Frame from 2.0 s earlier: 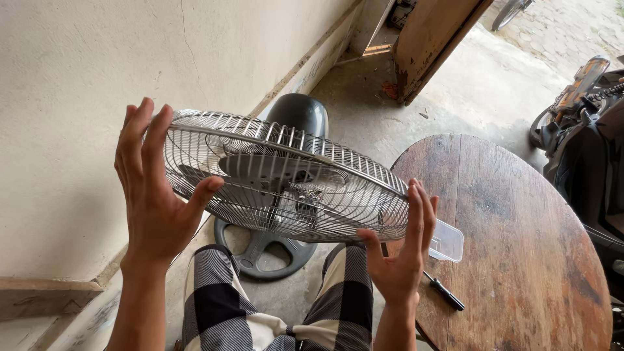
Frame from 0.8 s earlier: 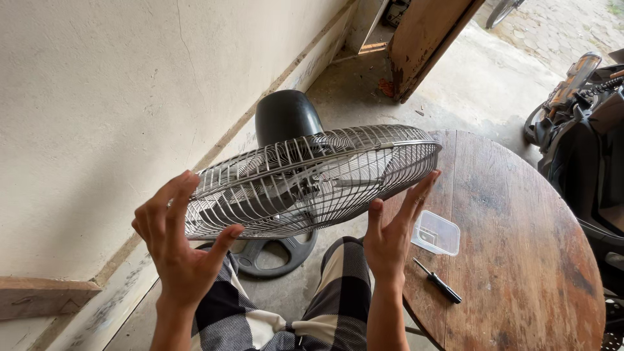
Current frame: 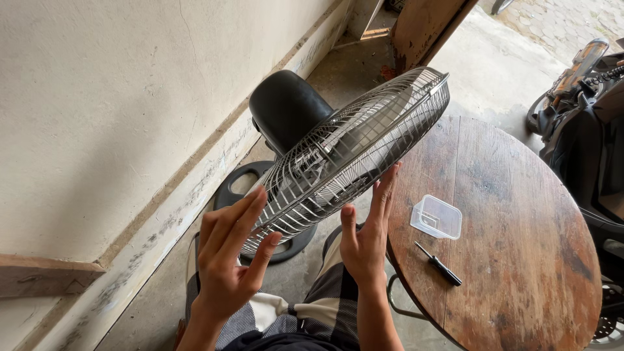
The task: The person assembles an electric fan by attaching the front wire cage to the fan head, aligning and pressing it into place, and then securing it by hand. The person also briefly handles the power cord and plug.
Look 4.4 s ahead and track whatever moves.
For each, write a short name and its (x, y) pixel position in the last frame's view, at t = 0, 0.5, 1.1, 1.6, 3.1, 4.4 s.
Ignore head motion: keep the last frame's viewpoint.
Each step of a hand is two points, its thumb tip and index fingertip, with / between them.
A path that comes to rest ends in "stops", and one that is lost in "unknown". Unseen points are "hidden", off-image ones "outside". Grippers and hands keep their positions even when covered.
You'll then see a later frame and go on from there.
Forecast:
black pedestal fan with wire cage: (327, 158) (334, 157) (340, 146) (337, 142) (334, 146) (349, 147)
left hand: (277, 234)/(261, 198) (295, 244)/(297, 210) (303, 233)/(324, 206) (292, 240)/(298, 210) (269, 232)/(262, 220) (274, 214)/(277, 206)
right hand: (347, 207)/(393, 168) (346, 226)/(383, 184) (324, 241)/(374, 203) (318, 240)/(353, 211) (290, 235)/(301, 213) (308, 217)/(302, 204)

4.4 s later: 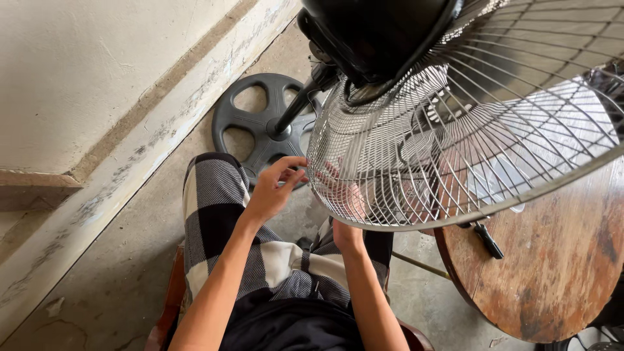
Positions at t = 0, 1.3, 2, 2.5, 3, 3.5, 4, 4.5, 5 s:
black pedestal fan with wire cage: (419, 102) (421, 110) (450, 94) (466, 94) (460, 100) (448, 100) (455, 98) (453, 87) (489, 76)
left hand: (304, 173)/(308, 163) (306, 179)/(309, 170) (356, 247)/(333, 165) (386, 249)/(350, 177) (375, 242)/(346, 180) (297, 217)/(290, 171) (372, 204)/(387, 187) (345, 238)/(359, 205) (390, 194)/(423, 156)
right hand: (348, 184)/(336, 165) (360, 176)/(348, 156) (402, 211)/(384, 193) (398, 241)/(431, 203) (383, 233)/(435, 199) (389, 213)/(462, 178) (404, 196)/(495, 164) (407, 227)/(483, 183) (445, 180)/(552, 131)

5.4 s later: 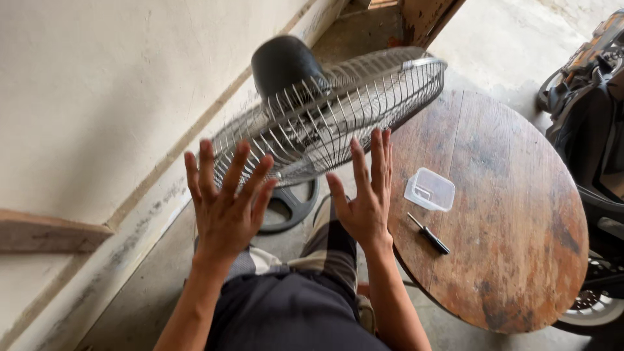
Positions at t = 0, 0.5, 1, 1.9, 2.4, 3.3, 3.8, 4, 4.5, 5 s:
black pedestal fan with wire cage: (310, 119) (301, 121) (302, 117) (306, 102) (303, 110) (304, 121) (301, 117) (301, 118) (298, 109) (299, 113)
left hand: (275, 180)/(270, 158) (253, 170)/(221, 139) (279, 157)/(225, 84) (272, 113)/(227, 45) (266, 133)/(221, 71) (237, 149)/(203, 92) (194, 134)/(176, 86) (256, 131)/(226, 68) (320, 111)/(304, 75) (280, 118)/(269, 82)
right hand: (329, 174)/(353, 142) (355, 155)/(397, 124) (379, 142)/(418, 89) (395, 84)/(407, 57) (389, 106)/(399, 71) (421, 138)/(420, 99) (413, 149)/(433, 107) (413, 131)/(411, 83) (381, 104)/(359, 76) (404, 124)/(392, 92)

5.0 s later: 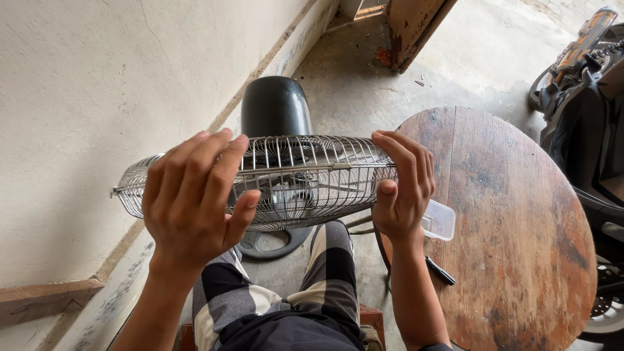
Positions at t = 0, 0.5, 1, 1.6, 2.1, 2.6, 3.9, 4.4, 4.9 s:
black pedestal fan with wire cage: (275, 175) (272, 179) (268, 175) (266, 174) (263, 171) (264, 168) (239, 166) stops
left hand: (253, 189)/(240, 145) (229, 214)/(203, 158) (217, 218)/(192, 191) (238, 223)/(210, 211) (323, 231)/(327, 209) (391, 206)/(401, 164) (330, 239)/(340, 211) (316, 250)/(318, 227) (311, 258)/(302, 235)
right hand: (391, 181)/(377, 137) (398, 204)/(407, 150) (382, 204)/(413, 179) (363, 214)/(401, 198) (346, 232)/(372, 209) (393, 197)/(422, 160) (341, 242)/(372, 214) (337, 253)/(365, 226) (349, 254)/(359, 233)

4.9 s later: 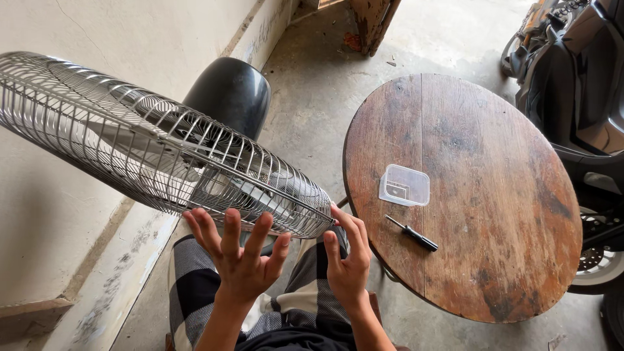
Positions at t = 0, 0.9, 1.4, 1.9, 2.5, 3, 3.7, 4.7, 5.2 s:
black pedestal fan with wire cage: (190, 151) (199, 153) (201, 155) (196, 148) (189, 153) (195, 155) (212, 153) (234, 146) (238, 153)
left hand: (286, 240)/(269, 215) (282, 241)/(267, 218) (296, 239)/(285, 217) (227, 210)/(203, 179) (171, 185)/(109, 94) (227, 192)/(158, 119) (228, 205)/(186, 133) (206, 214)/(141, 152) (187, 216)/(121, 159)
right hand: (326, 232)/(334, 208) (325, 225)/(336, 207) (329, 225)/(348, 197) (305, 211)/(332, 173) (278, 203)/(303, 161) (291, 165)/(312, 126) (274, 160)/(309, 100) (288, 180)/(326, 139) (273, 204)/(306, 174)

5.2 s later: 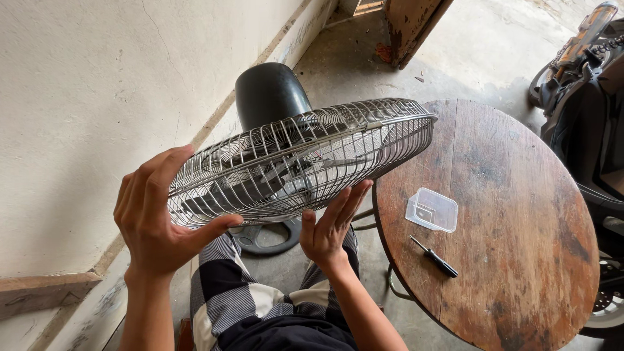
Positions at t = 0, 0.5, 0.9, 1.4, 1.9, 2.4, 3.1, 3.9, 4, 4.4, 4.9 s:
black pedestal fan with wire cage: (291, 161) (294, 161) (289, 160) (287, 163) (283, 162) (284, 165) (283, 147) (281, 153) (280, 154) (278, 161) (277, 165)
left hand: (241, 218)/(189, 157) (238, 210)/(188, 156) (226, 210)/(170, 152) (185, 221)/(142, 168) (146, 216)/(151, 179) (146, 211)/(171, 176) (142, 211)/(150, 189) (141, 208)/(155, 177) (141, 209)/(154, 177) (135, 209)/(123, 175) (155, 191)/(109, 150)
right hand: (310, 211)/(348, 187) (324, 201)/(359, 177) (338, 194)/(391, 158) (394, 185)/(439, 152) (409, 186)/(411, 170) (398, 195)/(392, 175) (401, 189)/(398, 179) (395, 193)/(393, 183) (394, 192)/(391, 182) (405, 195)/(407, 178) (408, 178)/(439, 151)

